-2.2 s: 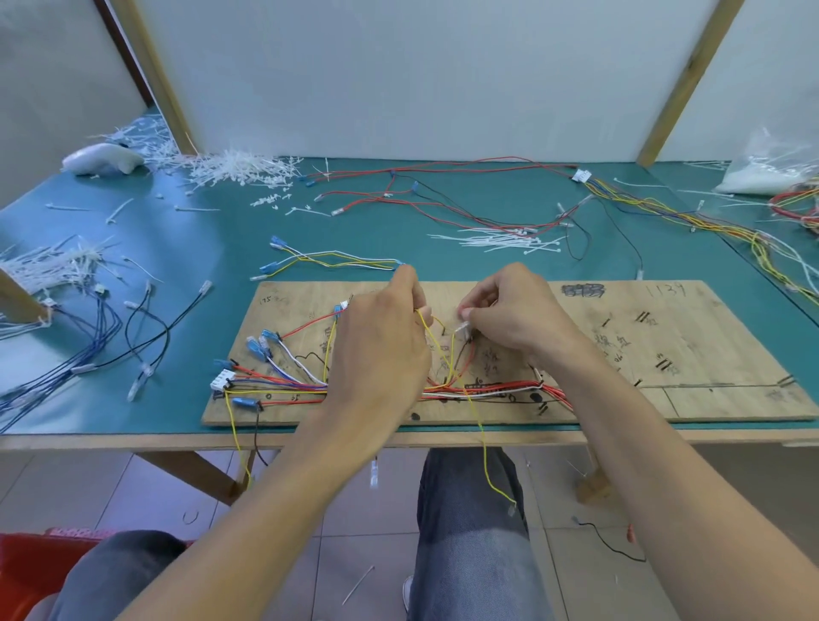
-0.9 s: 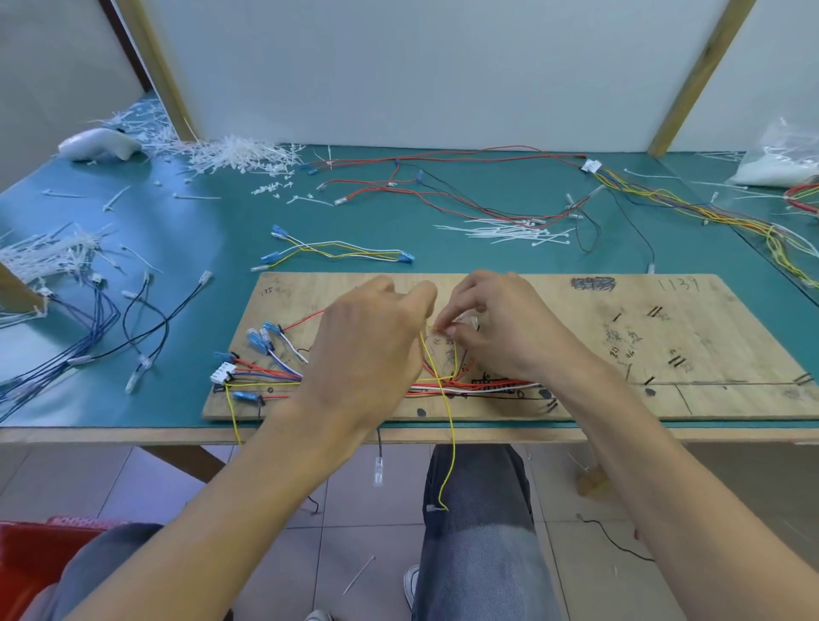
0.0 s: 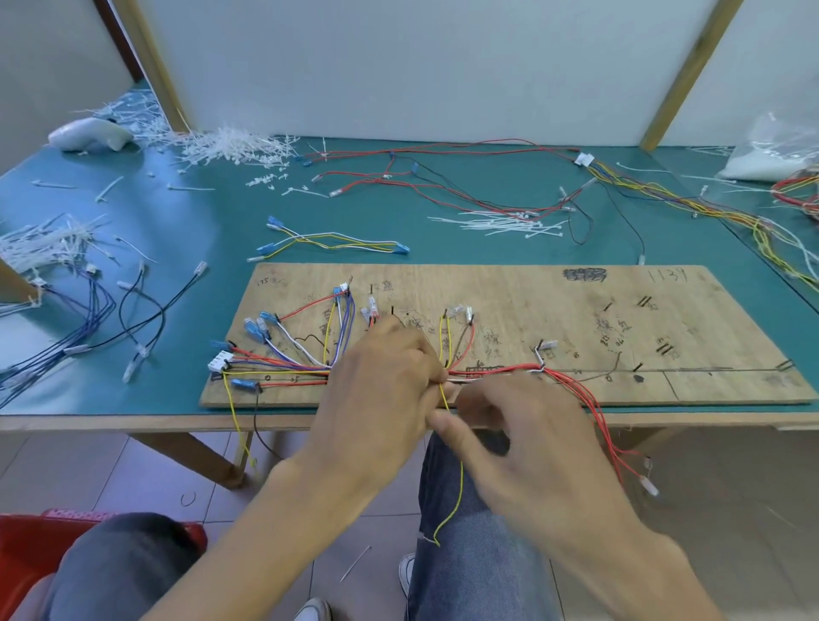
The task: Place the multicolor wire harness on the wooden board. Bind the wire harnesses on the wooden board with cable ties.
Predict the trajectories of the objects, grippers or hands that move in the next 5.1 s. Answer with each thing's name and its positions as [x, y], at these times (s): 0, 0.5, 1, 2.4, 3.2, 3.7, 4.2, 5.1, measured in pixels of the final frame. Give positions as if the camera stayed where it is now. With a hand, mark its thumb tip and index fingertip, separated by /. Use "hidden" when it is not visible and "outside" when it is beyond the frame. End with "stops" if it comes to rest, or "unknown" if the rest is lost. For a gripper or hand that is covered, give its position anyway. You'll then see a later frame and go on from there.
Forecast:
yellow wire with connectors: [445, 402] [474, 431] [534, 367] [543, 373] stops
white cable tie: hidden hidden hidden hidden hidden [544, 231] [548, 206] [458, 325]
left hand: [443, 384]/[444, 380] [415, 421]/[444, 376] [410, 431]/[428, 393] [406, 454]/[439, 387] [408, 466]/[444, 393] [409, 471]/[443, 396] [410, 453]/[467, 363] [434, 342]/[430, 361]
right hand: [436, 415]/[458, 420] [489, 474]/[491, 494] [570, 356]/[566, 365] [567, 429]/[571, 437] [554, 243]/[545, 227] [553, 235]/[557, 231] [599, 214]/[582, 205] [498, 339]/[533, 325]

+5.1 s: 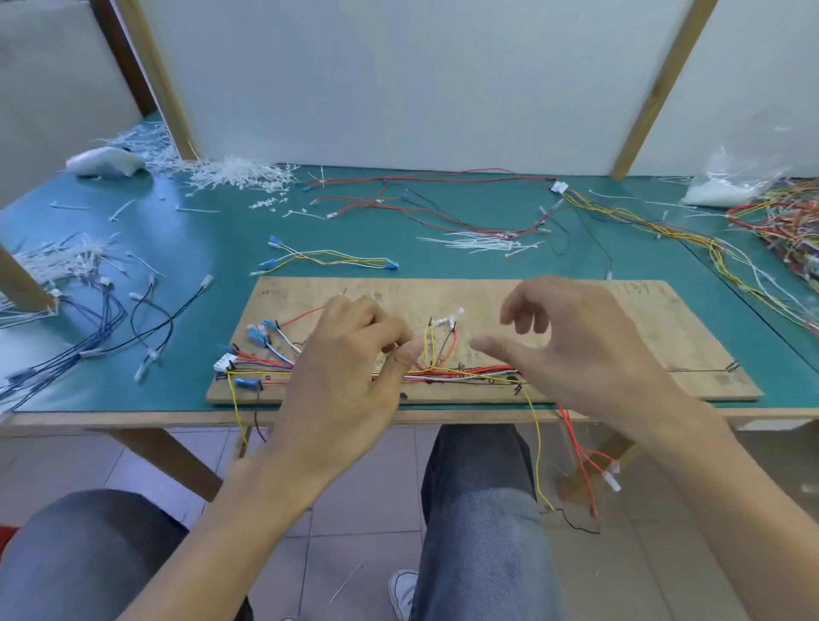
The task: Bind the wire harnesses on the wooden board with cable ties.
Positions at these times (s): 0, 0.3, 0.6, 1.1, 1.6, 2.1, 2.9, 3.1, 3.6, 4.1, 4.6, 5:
multicolor wire harness: [425, 375] [446, 374] [449, 373] [447, 374] [448, 375] [436, 374] [343, 374] [338, 375] [363, 377] [352, 380] [367, 376] [376, 375]
yellow wire with connectors: [522, 387] [526, 394] [522, 380] [513, 369] stops
white cable tie: [438, 325] [455, 370] [458, 376] [455, 377] [458, 373] [439, 363] [335, 392] [321, 412] [266, 506] [297, 507] [399, 419] [403, 351]
left hand: [417, 340]/[414, 358] [435, 375]/[439, 366] [437, 380]/[440, 369] [435, 379]/[436, 381] [440, 377]/[440, 383] [422, 376]/[429, 373] [253, 443]/[248, 455] [249, 444]/[248, 454] [223, 433]/[228, 463] [262, 393]/[282, 414] [323, 429]/[319, 380] [332, 428]/[330, 387]
right hand: [472, 336]/[504, 326] [504, 413]/[529, 396] [532, 390]/[530, 393] [546, 371]/[525, 369] [529, 364]/[516, 360] [516, 354]/[516, 331] [339, 375]/[340, 379] [319, 390]/[325, 403] [253, 480]/[260, 492] [284, 471]/[302, 501] [383, 389]/[391, 402] [401, 335]/[405, 339]

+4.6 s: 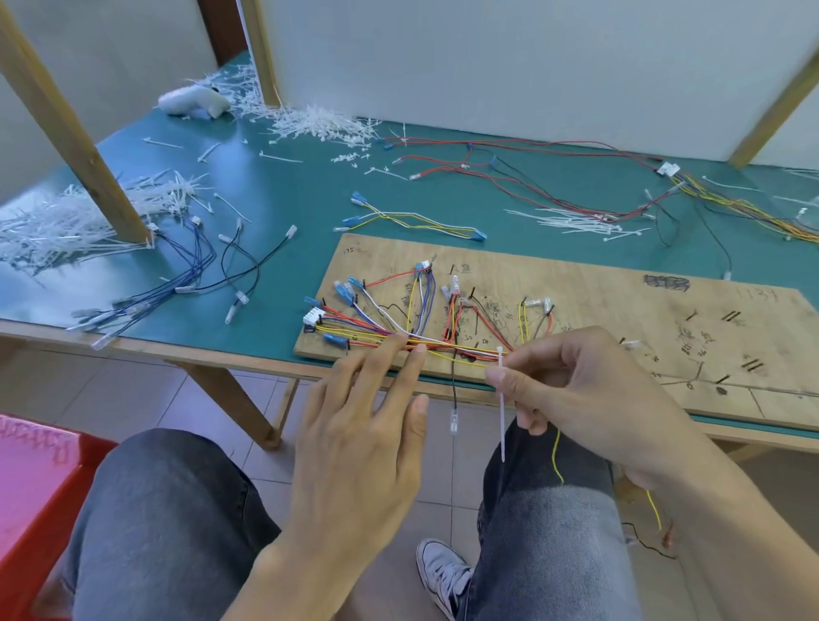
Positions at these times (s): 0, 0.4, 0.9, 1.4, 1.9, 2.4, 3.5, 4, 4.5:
multicolor wire harness: [467, 351] [469, 351] [440, 344] [438, 344] [427, 343] [419, 341] [426, 344] stops
white cable tie: [502, 402] [519, 329] [424, 290] [427, 293] [423, 292] [412, 303] [411, 330] [410, 311] [408, 313]
left hand: [415, 399]/[412, 347] [419, 399]/[418, 356] [423, 399]/[416, 353] [421, 404]/[417, 353] [423, 408]/[415, 354] [424, 403]/[415, 356] [388, 354]/[408, 354] [410, 335]/[417, 328] [414, 319]/[371, 299]
right hand: [488, 368]/[492, 383] [520, 312]/[522, 317] [425, 270]/[426, 271] [428, 283]/[428, 284] [422, 297]/[423, 281] [408, 309]/[413, 307] [407, 312]/[411, 314] [406, 313]/[406, 302] [408, 316]/[406, 298]

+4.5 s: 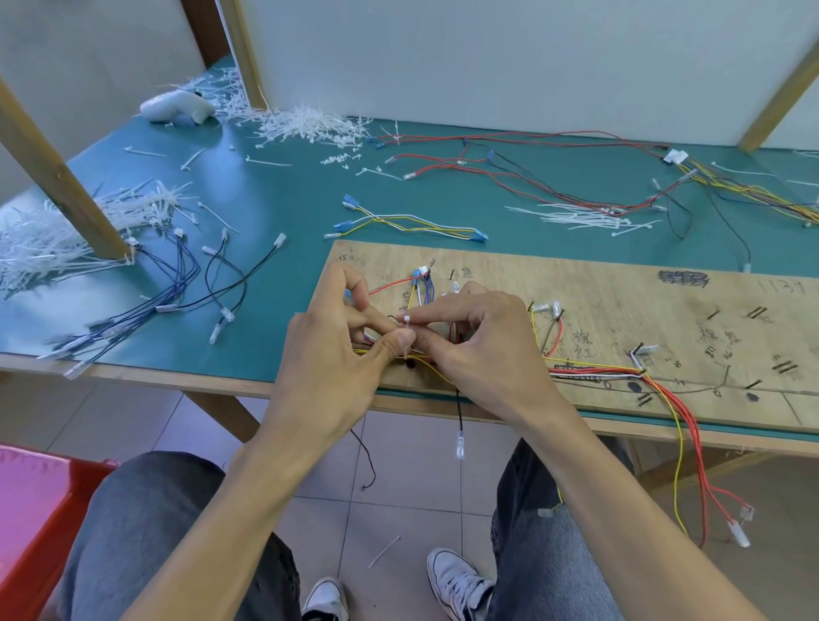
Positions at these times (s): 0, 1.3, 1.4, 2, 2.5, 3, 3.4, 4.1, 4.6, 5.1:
multicolor wire harness: [425, 357] [438, 358] [437, 358] [429, 357] [439, 359] [439, 360] [475, 366] stops
white cable tie: [406, 327] [385, 315] [387, 314] [396, 330] [401, 332] [412, 325] [408, 348] [408, 348] [408, 348] hidden
white cable tie: hidden hidden hidden hidden hidden hidden hidden [610, 229] [628, 191] [465, 310]
left hand: [413, 332]/[364, 313] [406, 319]/[398, 325] [405, 318]/[397, 326] [397, 299]/[403, 302] [410, 297]/[405, 293] [400, 302]/[414, 315] [426, 280]/[403, 319] [443, 298]/[399, 332] [409, 252]/[400, 262] [455, 297]/[465, 329]
right hand: [406, 328]/[403, 309] [395, 337]/[391, 337] [393, 338]/[391, 338] [398, 344]/[402, 351] [401, 347]/[408, 351] [404, 349]/[397, 345] [442, 285]/[452, 269] [609, 234]/[620, 231] [645, 170]/[631, 173] [475, 233]/[467, 230]

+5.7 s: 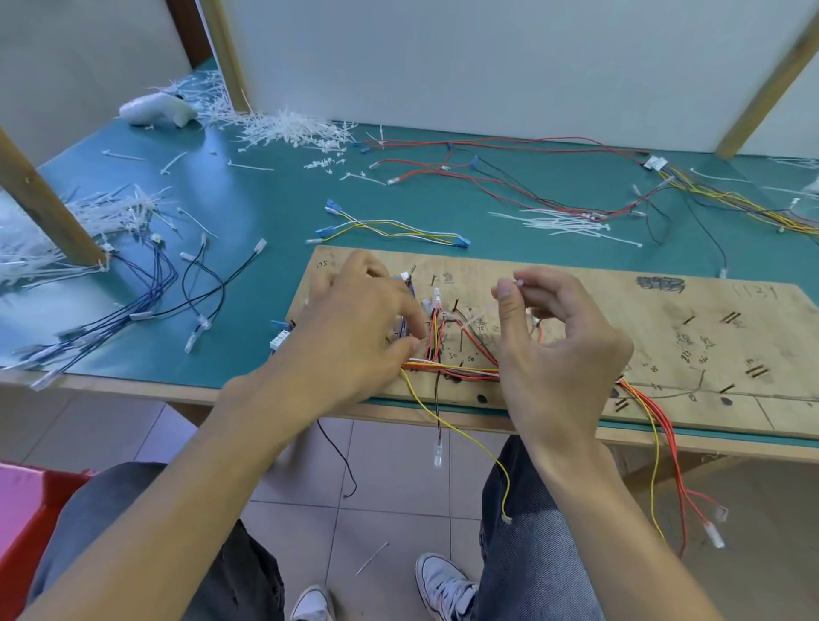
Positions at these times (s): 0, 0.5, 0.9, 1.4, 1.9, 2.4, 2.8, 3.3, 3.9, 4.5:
white cable tie: [509, 289] [481, 320] [482, 315] [486, 320] [474, 325] [473, 325] [473, 326] [477, 326] [471, 326] [465, 335]
left hand: [425, 341]/[425, 343] [431, 346]/[427, 339] [432, 343]/[431, 339] [430, 346]/[430, 335] [433, 341]/[429, 338] [443, 306]/[432, 306] [440, 301]/[435, 303] [437, 303]/[442, 293] [436, 306]/[451, 295] [435, 310]/[448, 297]
right hand: [511, 281]/[519, 280] [497, 293]/[507, 291] [505, 287]/[511, 288] [511, 290]/[528, 287] [483, 301]/[505, 297] [483, 298]/[501, 293] [487, 300]/[505, 293] [498, 296]/[513, 290] [484, 297]/[487, 294] [474, 304]/[467, 304]

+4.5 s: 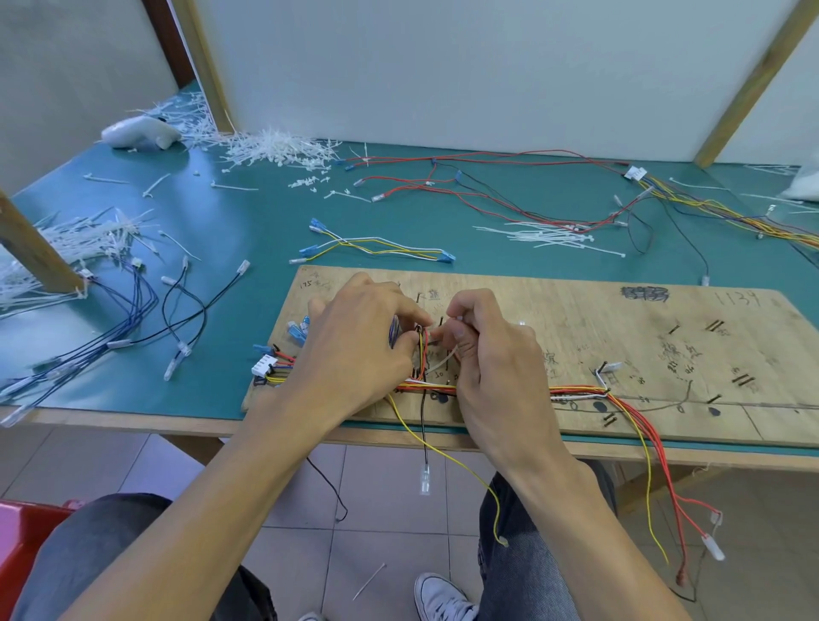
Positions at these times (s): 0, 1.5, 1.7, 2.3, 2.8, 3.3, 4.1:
white cable tie: [449, 355] [457, 340] [451, 344] [462, 340] [454, 342] [433, 343] [429, 342]
left hand: [419, 329]/[433, 315] [412, 350]/[408, 351] [412, 353]/[410, 348] [415, 356]/[409, 354] [414, 360]/[408, 360] [399, 347]/[393, 355] [418, 352]/[422, 347]
right hand: [458, 322]/[451, 323] [451, 332]/[485, 291] [434, 339]/[468, 297] [445, 332]/[469, 300] [428, 344]/[453, 327] [440, 333]/[434, 319] [432, 346]/[432, 336]

